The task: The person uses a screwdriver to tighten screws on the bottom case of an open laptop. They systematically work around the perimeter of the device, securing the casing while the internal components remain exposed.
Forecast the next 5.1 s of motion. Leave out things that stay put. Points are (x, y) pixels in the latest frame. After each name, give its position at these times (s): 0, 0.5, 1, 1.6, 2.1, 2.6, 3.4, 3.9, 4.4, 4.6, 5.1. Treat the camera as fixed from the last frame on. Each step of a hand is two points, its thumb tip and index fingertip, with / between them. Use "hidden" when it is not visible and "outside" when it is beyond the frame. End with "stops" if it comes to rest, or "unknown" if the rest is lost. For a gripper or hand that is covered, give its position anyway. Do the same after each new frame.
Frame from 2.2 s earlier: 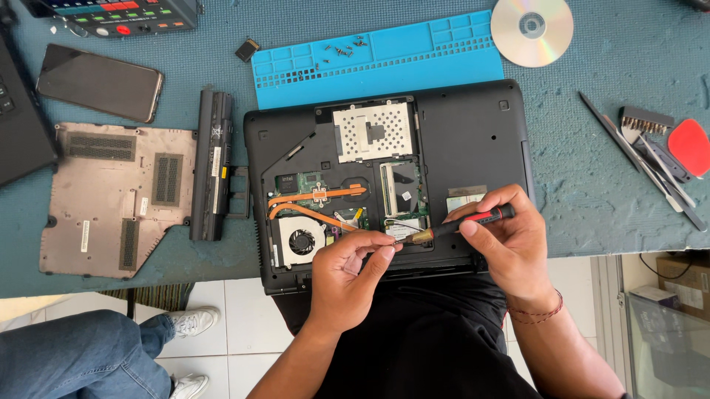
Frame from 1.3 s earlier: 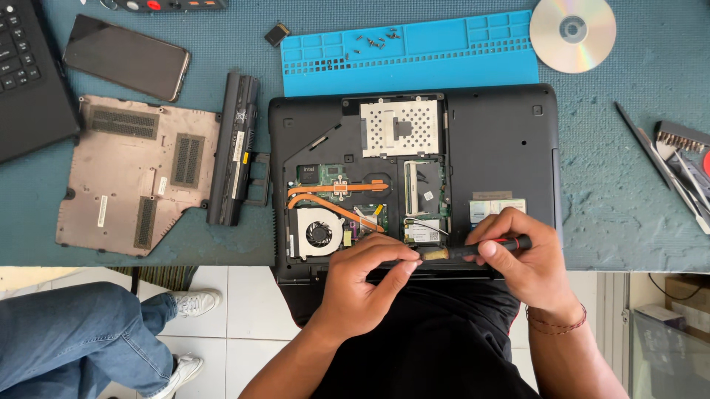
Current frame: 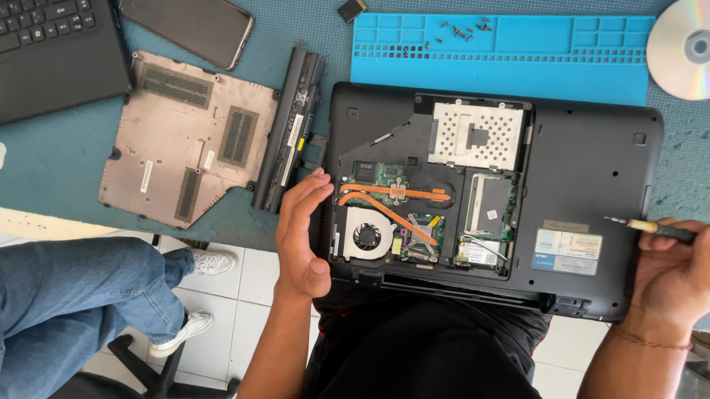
black and red screwdriver: (666, 231) (665, 229) (667, 225) (670, 229) (670, 231) (674, 233) (666, 238) (658, 241) stops
left hand: (319, 267)/(329, 189) (299, 258)/(321, 188) (295, 254)/(320, 192) (307, 265)/(335, 205) (337, 290)/(354, 212) (328, 283)/(361, 219) (393, 293)/(383, 226) (385, 284)/(376, 222) (384, 281)/(376, 223) (390, 284)/(378, 223) (404, 281)/(384, 226)
right hand: (708, 232)/(668, 251) (697, 239)/(672, 251) (691, 235)/(675, 248) (708, 230)/(670, 248) (709, 233)/(673, 251) outside outside (695, 239)/outside stops

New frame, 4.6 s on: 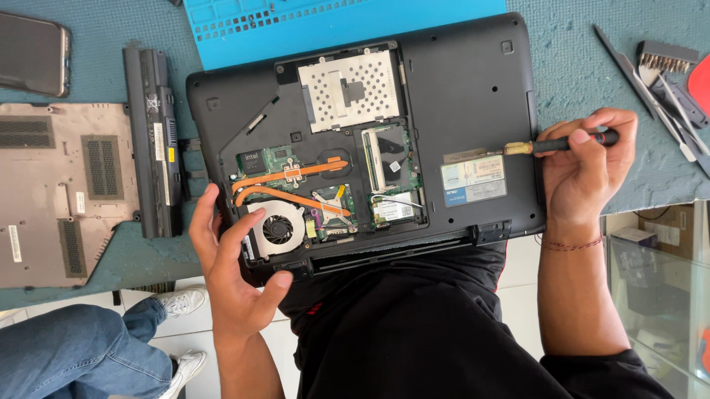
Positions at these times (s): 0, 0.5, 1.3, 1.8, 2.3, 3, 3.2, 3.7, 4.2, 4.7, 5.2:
black and red screwdriver: (547, 145) (547, 145) (546, 144) (542, 179) (560, 173) (557, 175) (560, 176) (624, 176) (661, 210) (628, 219) (617, 227)
left hand: (287, 273)/(264, 214) (315, 263)/(273, 214) (315, 261)/(274, 215) (422, 264)/(410, 261) (479, 295)/(465, 266) (510, 294)/(498, 246) (531, 288)/(519, 246) (529, 286)/(538, 233) (521, 278)/(542, 229) stops
right hand: (577, 133)/(592, 127) (575, 132)/(590, 128) (574, 131)/(589, 127) (583, 165)/(601, 157) (578, 157)/(611, 148) (579, 153)/(598, 144) (580, 156)/(599, 144) (640, 169)/(687, 151) (650, 214)/outside (611, 226)/(628, 210) (601, 231)/(598, 220)

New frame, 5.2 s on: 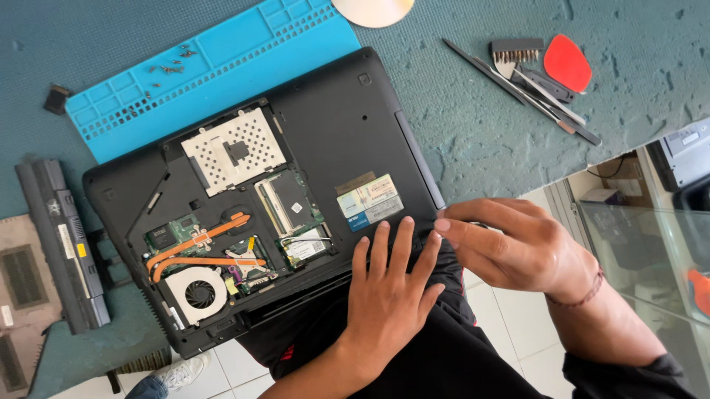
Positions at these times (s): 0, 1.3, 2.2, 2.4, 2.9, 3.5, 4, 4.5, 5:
black and red screwdriver: (466, 225) (458, 232) (468, 226) (466, 231) (460, 227) (448, 227) stops
left hand: (441, 285)/(435, 236) (435, 293)/(426, 240) (429, 300)/(417, 244) (428, 298)/(418, 244) (436, 287)/(427, 239) (439, 282)/(432, 235) (440, 280)/(432, 234) (397, 240)/(420, 233) (407, 239)/(424, 229)
right hand: (461, 230)/(443, 224) (435, 243)/(487, 241) (455, 226)/(516, 233) (468, 247)/(484, 227) (444, 227)/(504, 236) (446, 245)/(467, 224) (478, 234)/(463, 233) (451, 244)/(484, 239) (434, 241)/(497, 244)

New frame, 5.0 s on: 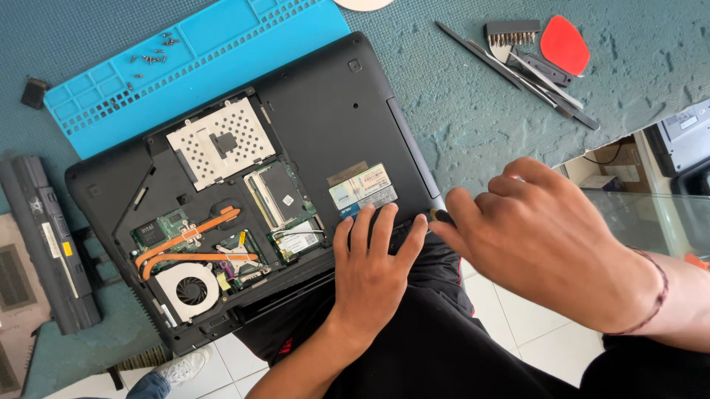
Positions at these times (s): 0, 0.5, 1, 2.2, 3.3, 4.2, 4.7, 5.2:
black and red screwdriver: (444, 217) (444, 215) (444, 213) (444, 214) (443, 214) (433, 166) (422, 155) (413, 160)
left hand: (403, 229)/(420, 219) (397, 230)/(420, 219) (399, 229)/(421, 218) (399, 232)/(424, 218) (401, 232)/(422, 218) (162, 346)/(177, 330) (150, 332)/(165, 333) (145, 346)/(155, 311)
right hand: (430, 230)/(495, 231) (476, 219)/(480, 238) (437, 229)/(488, 225) (476, 209)/(498, 239) (444, 229)/(493, 230) (430, 168)/(456, 156) (426, 144)/(445, 145) (416, 149)/(435, 152)

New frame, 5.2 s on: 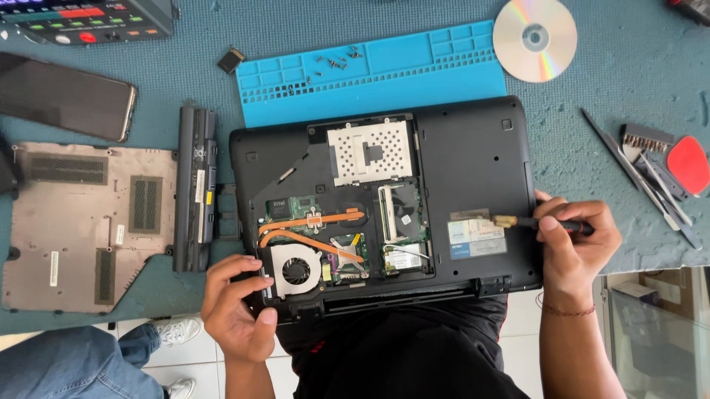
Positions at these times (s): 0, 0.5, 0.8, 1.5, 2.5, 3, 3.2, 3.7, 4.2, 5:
black and red screwdriver: (537, 224) (532, 226) (528, 225) (420, 118) (387, 144) (431, 273) (435, 283) (438, 308) (444, 313) (423, 327)
left hand: (267, 310)/(269, 280) (272, 303)/(272, 279) (272, 305)/(274, 278) (260, 305)/(263, 280) (248, 301)/(253, 285) (370, 313)/(369, 283) (376, 312)/(378, 295) (384, 329)/(386, 317) (388, 340)/(385, 332) (385, 348)/(382, 343)
right hand: (548, 216)/(560, 223) (545, 218)/(558, 224) (541, 215)/(556, 224) (428, 124)/(430, 107) (390, 132)/(391, 134) (449, 262)/(441, 259) (452, 273)/(444, 269) (452, 307)/(448, 296) (451, 318)/(459, 301) (433, 334)/(433, 314)

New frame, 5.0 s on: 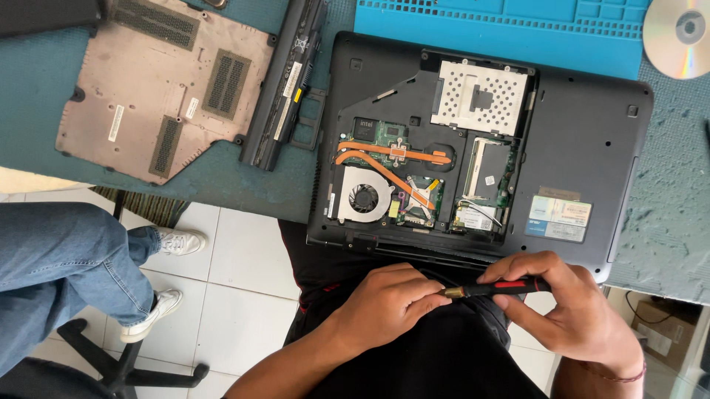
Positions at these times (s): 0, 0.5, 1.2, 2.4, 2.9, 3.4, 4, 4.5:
black and red screwdriver: (493, 288) (468, 287) (378, 242) hidden hidden hidden hidden hidden
left hand: (448, 298)/(442, 294) (445, 309)/(447, 285) (351, 250)/(338, 235) (310, 239)/(308, 222) (312, 235)/(311, 228) (330, 243)/(299, 219) (323, 248)/(309, 222) (314, 242)/(309, 225)
right hand: (500, 298)/(511, 278) (469, 296)/(465, 264) (373, 256)/(354, 237) (303, 229)/(316, 258) (325, 258)/(306, 262) (330, 254)/(294, 246) (332, 242)/(343, 250) (304, 261)/(302, 261)

